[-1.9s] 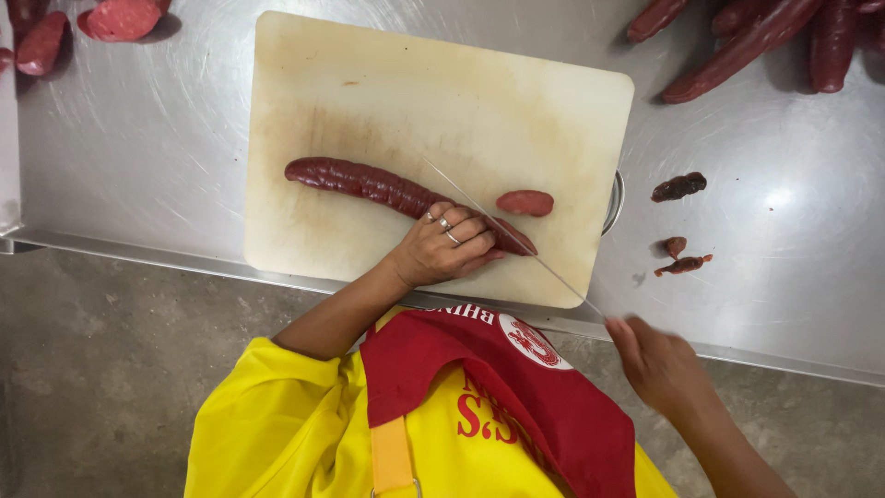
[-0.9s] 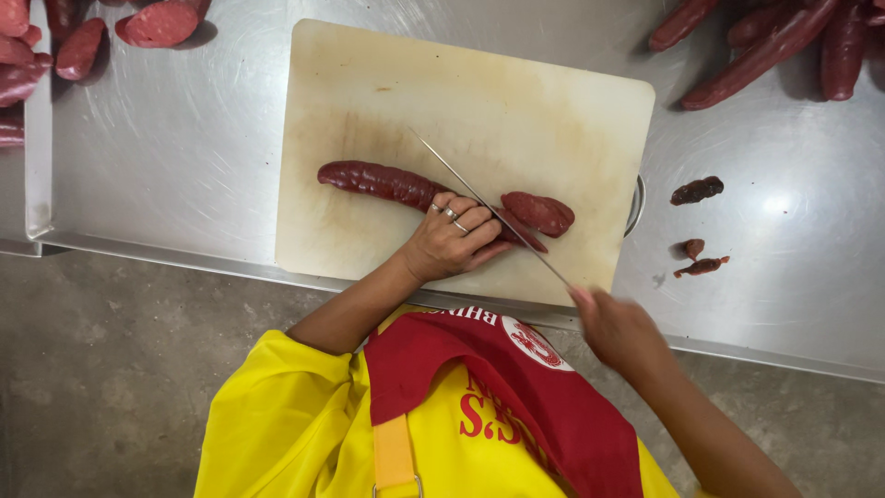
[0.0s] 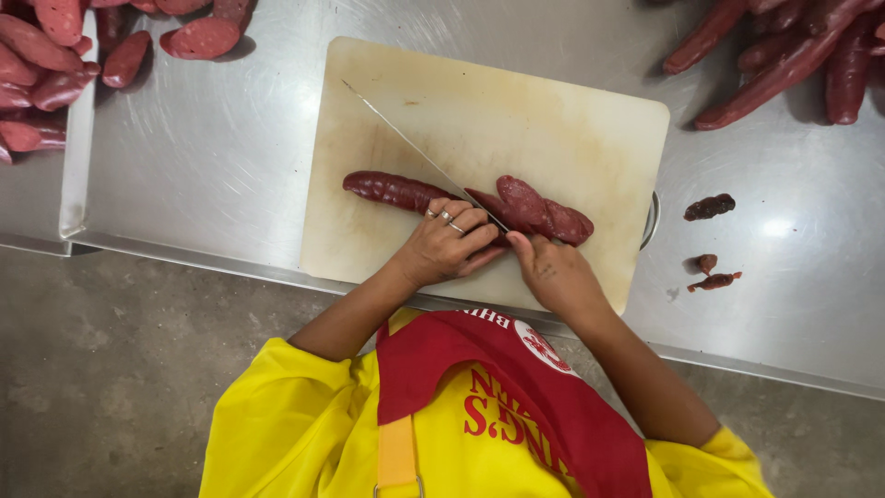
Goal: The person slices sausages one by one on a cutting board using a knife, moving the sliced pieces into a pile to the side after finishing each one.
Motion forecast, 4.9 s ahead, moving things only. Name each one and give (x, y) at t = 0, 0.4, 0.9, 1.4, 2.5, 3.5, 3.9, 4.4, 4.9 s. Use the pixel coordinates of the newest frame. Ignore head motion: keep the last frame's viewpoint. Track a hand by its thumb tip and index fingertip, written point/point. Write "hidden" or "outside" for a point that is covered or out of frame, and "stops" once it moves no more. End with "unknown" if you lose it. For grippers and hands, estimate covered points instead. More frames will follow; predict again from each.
long kitchen knife with wooden handle: (459, 190) (561, 293) (528, 258) (424, 168) (533, 277) (417, 201) (470, 238) (347, 170) (621, 258)
dark red sausage: (463, 206) (469, 209) (478, 210) (476, 193) (477, 197) (473, 190) (478, 195) (475, 192) (491, 201)
left hand: (497, 248)/(491, 232) (487, 243)/(478, 222) (474, 237)/(462, 215) (467, 235)/(457, 215) (435, 222)/(421, 200) (401, 216)/(392, 201) (390, 213)/(379, 199) (381, 212)/(370, 201) (419, 140)/(410, 130)
right hand: (523, 247)/(539, 259) (616, 346)/(620, 353) (587, 316)/(595, 317) (495, 226)/(512, 242) (590, 327)/(594, 331) (477, 247)/(497, 264) (534, 290)/(540, 297) (415, 208)/(446, 233) (646, 309)/(612, 361)

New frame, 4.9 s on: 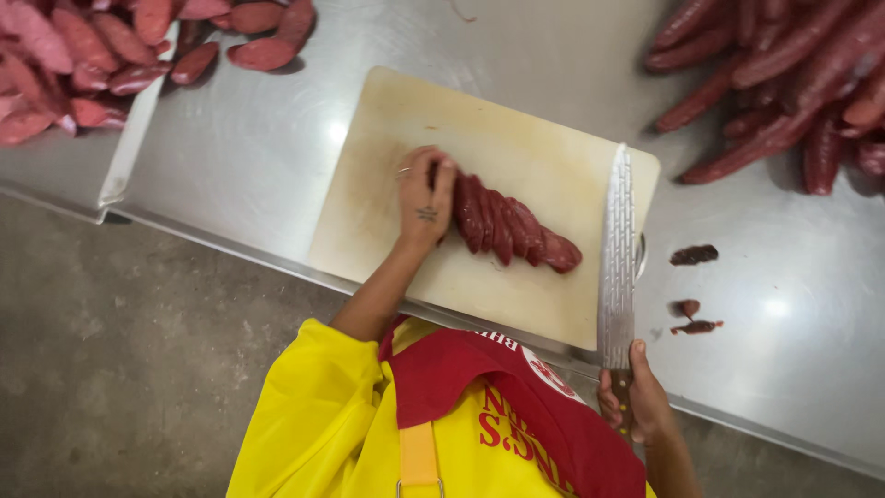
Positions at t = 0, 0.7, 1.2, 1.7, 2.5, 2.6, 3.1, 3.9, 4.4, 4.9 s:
long kitchen knife with wooden handle: (617, 290) (514, 255) outside (632, 185) (661, 273) (648, 281) (606, 300) (638, 312) (639, 300) (623, 299)
dark red sausage: (505, 225) (479, 182) hidden hidden hidden hidden hidden hidden hidden hidden
dark red sausage: hidden hidden hidden hidden hidden hidden outside (517, 230) (518, 226) (494, 227)
left hand: (445, 164)/(438, 155) (519, 199)/(467, 142) outside (525, 328)/(540, 303) outside outside outside (534, 254)/(515, 222) (581, 274)/(584, 238) (563, 274)/(575, 256)
right hand: (638, 340)/(606, 388) (542, 263)/(530, 316) outside/(338, 50) (657, 249)/(614, 284) (654, 348)/(622, 361) (645, 351)/(616, 367) (624, 350)/(604, 370) (624, 373)/(621, 391) (644, 352)/(632, 385) (663, 342)/(647, 392)

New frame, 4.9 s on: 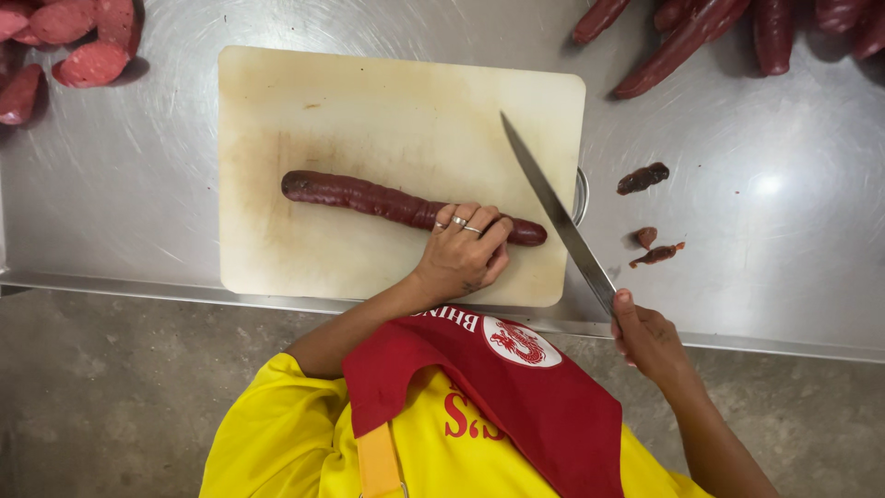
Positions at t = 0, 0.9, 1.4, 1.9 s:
long kitchen knife with wooden handle: (579, 249) (470, 208) (495, 234) (586, 295)
dark red sausage: (415, 210) (391, 210) (387, 209) (397, 206)
left hand: (502, 244)/(508, 222) (485, 247)/(476, 237) (471, 245)/(462, 233) (460, 238)/(453, 227)
right hand: (625, 289)/(619, 342) (543, 256)/(556, 268) (554, 287)/(568, 291) (650, 336)/(677, 361)

